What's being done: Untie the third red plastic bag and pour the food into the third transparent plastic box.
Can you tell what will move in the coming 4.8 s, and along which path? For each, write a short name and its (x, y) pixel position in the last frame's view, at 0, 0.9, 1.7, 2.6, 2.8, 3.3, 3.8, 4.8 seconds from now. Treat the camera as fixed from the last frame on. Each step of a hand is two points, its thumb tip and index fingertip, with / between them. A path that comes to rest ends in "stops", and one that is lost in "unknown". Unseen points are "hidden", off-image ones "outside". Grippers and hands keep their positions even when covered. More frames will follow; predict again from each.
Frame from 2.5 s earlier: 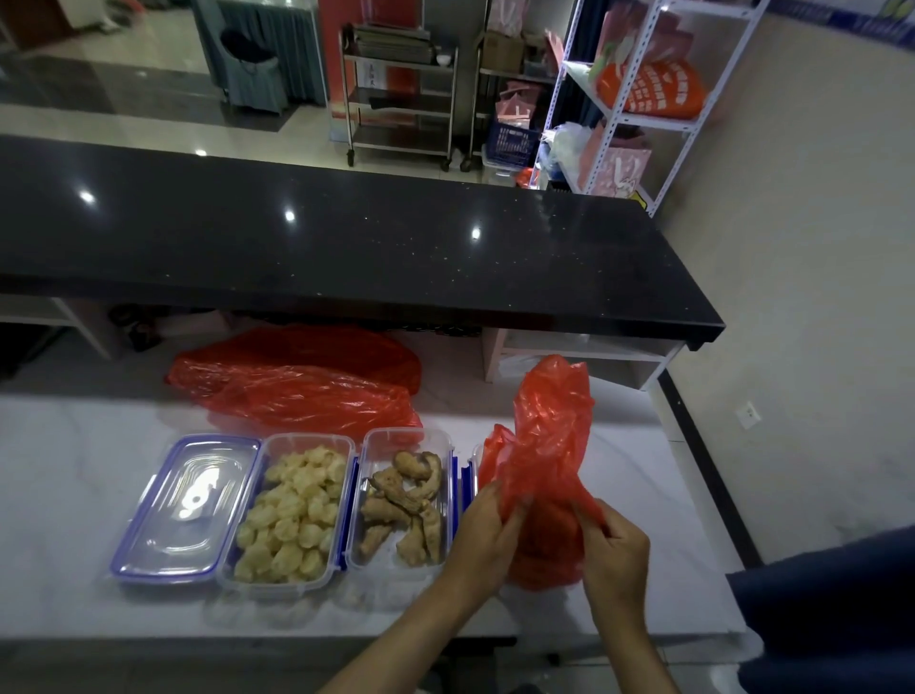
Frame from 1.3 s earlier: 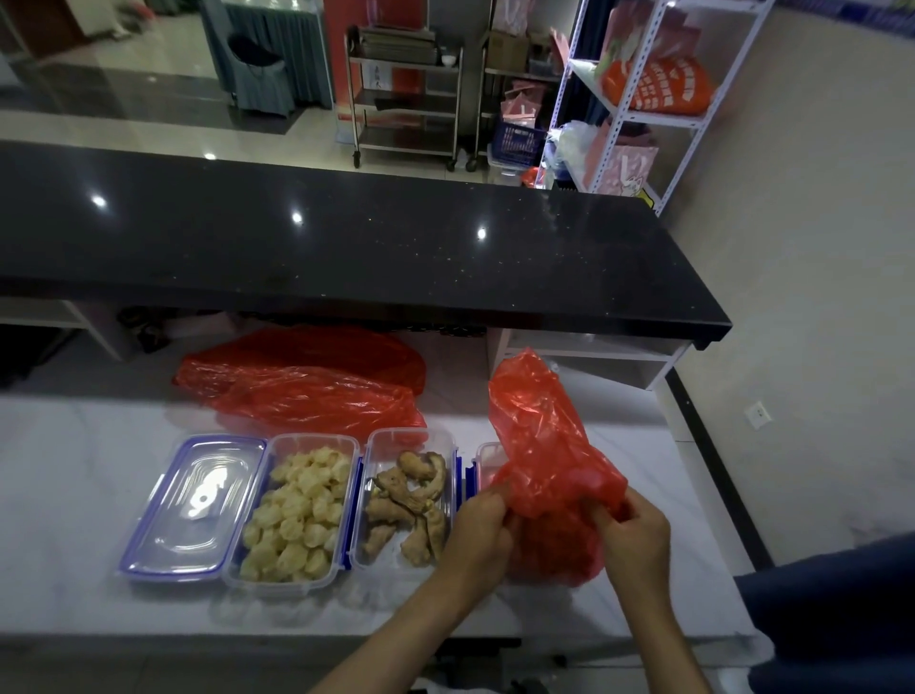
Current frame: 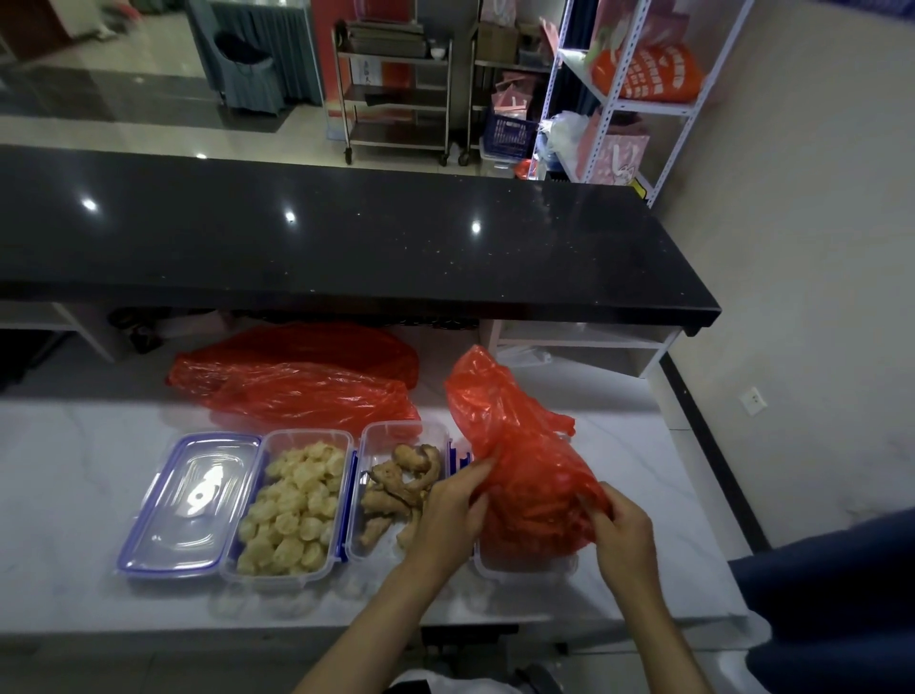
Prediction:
red plastic bag: (526, 458) (533, 452) (541, 455) (540, 456) (526, 452) (528, 442) (527, 447) (500, 425)
left hand: (487, 491)/(494, 436) (515, 518)/(530, 452) (500, 489)/(515, 459) (544, 501)/(525, 451) (526, 488)/(514, 447) (482, 463)/(502, 440) (521, 490)/(513, 457) (475, 461)/(472, 426)
right hand: (581, 486)/(569, 503) (594, 470)/(587, 457) (609, 476)/(592, 472) (560, 499)/(547, 492) (550, 490)/(533, 484) (590, 460)/(569, 469) (576, 464)/(567, 467) (538, 565)/(546, 496)

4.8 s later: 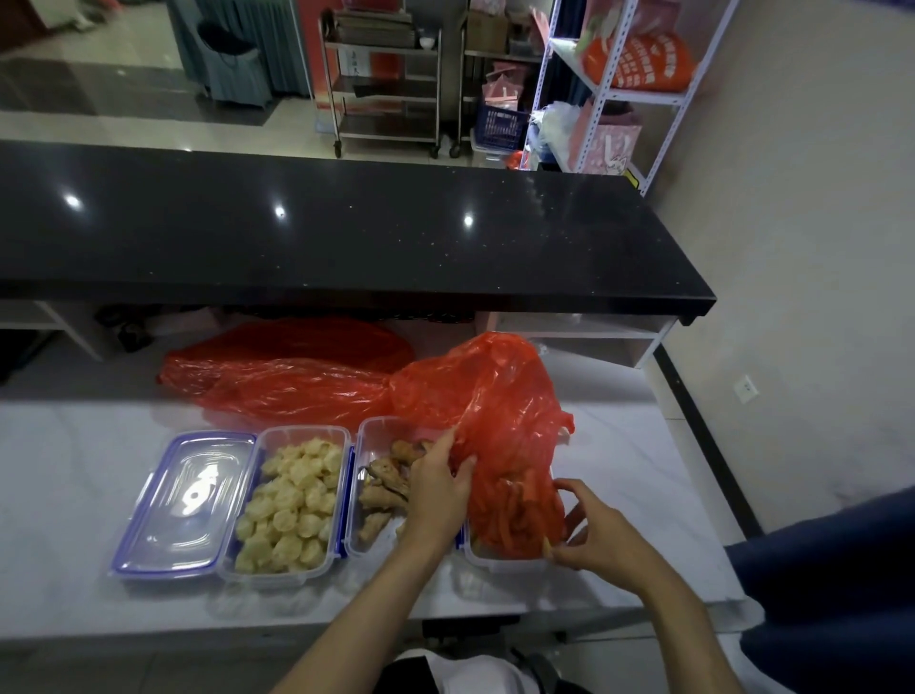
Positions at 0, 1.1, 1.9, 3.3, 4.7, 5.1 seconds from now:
red plastic bag: (497, 418) (494, 412) (517, 413) (495, 385) (503, 379) (502, 395)
left hand: (474, 454)/(469, 419) (468, 443)/(459, 406) (517, 497)/(505, 416) (497, 425)/(482, 378) (487, 384)/(466, 358) (484, 386)/(412, 351)
right hand: (538, 556)/(545, 487) (551, 490)/(552, 499) (555, 453)/(556, 473) (556, 449)/(568, 455) (550, 412)/(549, 396) (551, 421)/(555, 401)

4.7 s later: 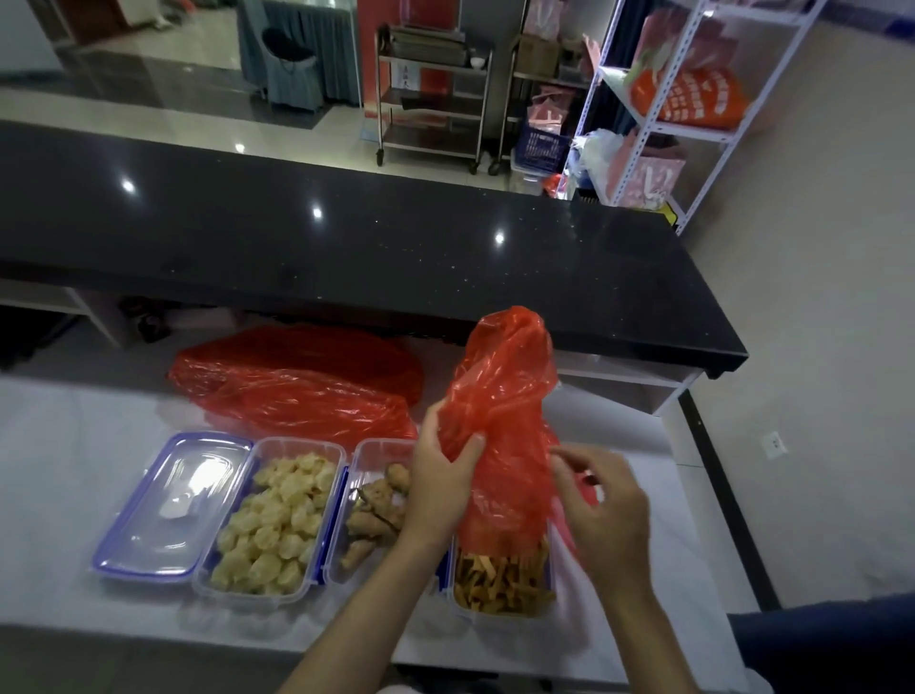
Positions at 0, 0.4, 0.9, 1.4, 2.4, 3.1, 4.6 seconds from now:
red plastic bag: (505, 422) (502, 439) (528, 465) (534, 492) (332, 411) (169, 479) (298, 406)
left hand: (487, 425)/(468, 395) (482, 428)/(413, 381) (538, 455)/(521, 439) (549, 517)/(490, 467) (257, 448)/(259, 444) (243, 468)/(295, 363) (240, 416)/(273, 376)
right hand: (550, 466)/(551, 447) (552, 472)/(559, 449) (551, 477)/(527, 466) (608, 439)/(608, 421) (394, 462)/(387, 336) (310, 401)/(322, 396) (353, 434)/(345, 392)

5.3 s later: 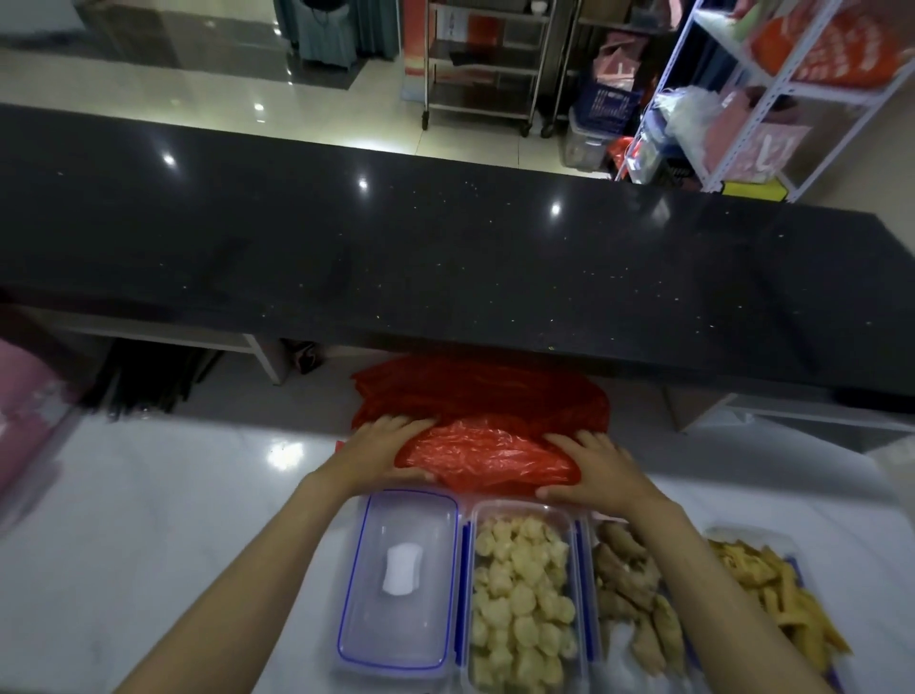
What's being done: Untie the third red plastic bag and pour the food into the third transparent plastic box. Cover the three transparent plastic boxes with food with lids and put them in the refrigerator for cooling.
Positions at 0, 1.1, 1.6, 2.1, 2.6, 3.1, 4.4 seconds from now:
red plastic bag: (483, 456) (476, 444) (495, 423) (486, 443) stops
clear lid with blue rim: (402, 575) (402, 575) (402, 575) (402, 575) (369, 659) outside outside
left hand: (434, 478)/(434, 416) (435, 495)/(432, 441) (442, 449)/(432, 422) (415, 491)/(419, 454) (341, 589)/(352, 557) (314, 574)/(325, 551) (486, 585)/(471, 555)
right hand: (538, 490)/(547, 431) (509, 504)/(517, 454) (503, 469)/(521, 443) (526, 510)/(530, 466) (542, 615)/(553, 552) (540, 606)/(536, 563) (570, 595)/(575, 576)

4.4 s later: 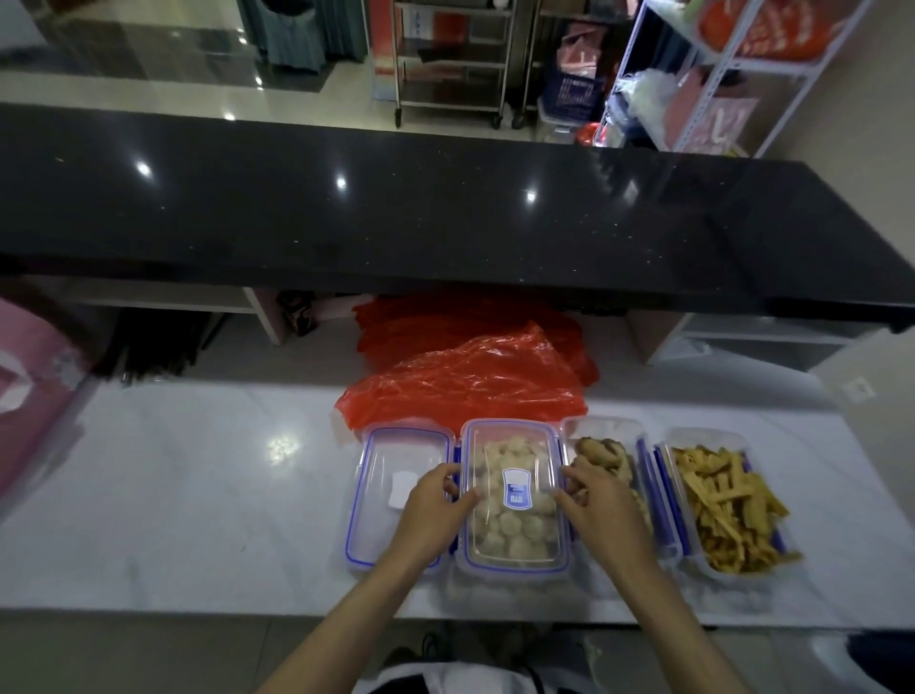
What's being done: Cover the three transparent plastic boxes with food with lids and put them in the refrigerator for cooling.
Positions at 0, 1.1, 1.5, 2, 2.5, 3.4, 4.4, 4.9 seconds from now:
clear lid with blue rim: (513, 495) (483, 504) (483, 500) (482, 500) (468, 509) (488, 508) (496, 483) (496, 483)
clear lid with blue rim: (399, 491) (399, 491) (399, 491) (399, 491) (399, 491) (399, 491) (399, 491) (346, 498)
clear box of pale round food: (513, 509) (482, 515) (482, 512) (481, 511) (467, 520) (488, 519) (495, 497) (495, 497)
left hand: (477, 487)/(463, 467) (444, 498)/(429, 487) (444, 492)/(432, 481) (444, 494)/(430, 483) (426, 504)/(417, 478) (451, 500)/(432, 462) (423, 469)/(424, 460) (314, 508)/(297, 483)
right hand: (550, 489)/(554, 476) (518, 514)/(530, 480) (516, 510)/(530, 483) (513, 506)/(529, 465) (498, 518)/(500, 495) (516, 513)/(516, 486) (490, 510)/(481, 465) (476, 524)/(479, 464)

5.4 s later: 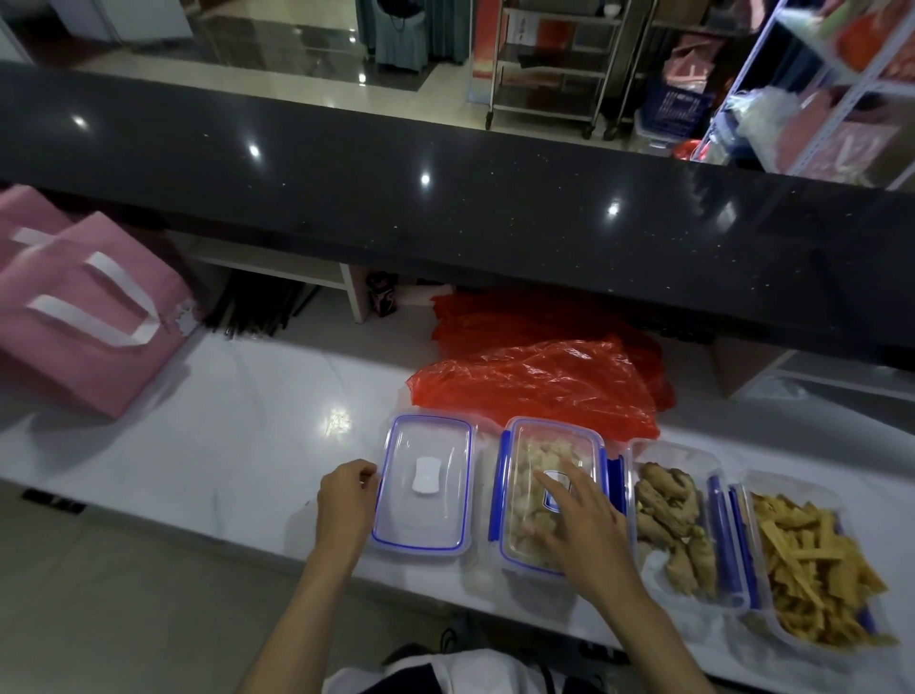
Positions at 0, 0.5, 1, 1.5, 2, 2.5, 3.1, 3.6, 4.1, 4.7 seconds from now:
clear lid with blue rim: (426, 481) (427, 482) (500, 447) (716, 491) (758, 501) (757, 505) (717, 498) (711, 498) (694, 509) (695, 512)
clear box of ginger pieces: (676, 524) (676, 524) (676, 524) (676, 524) (676, 524) (686, 528) (659, 522) (661, 524) (651, 532) (652, 534)
left hand: (374, 475)/(381, 481) (392, 466)/(391, 464) (521, 480)/(529, 461) (631, 479)/(613, 443) (643, 503)/(648, 492) (646, 518)/(672, 503) (623, 487)/(608, 461) (630, 489)/(608, 460) (617, 511)/(603, 487) (624, 507)/(598, 485)
right hand: (527, 523)/(539, 466) (532, 516)/(529, 477) (530, 460)/(514, 449) (713, 524)/(710, 502) (745, 531)/(738, 495) (751, 531)/(733, 511) (712, 522)/(716, 494) (711, 519)/(723, 476) (693, 526)/(707, 496) (698, 532)/(698, 528)

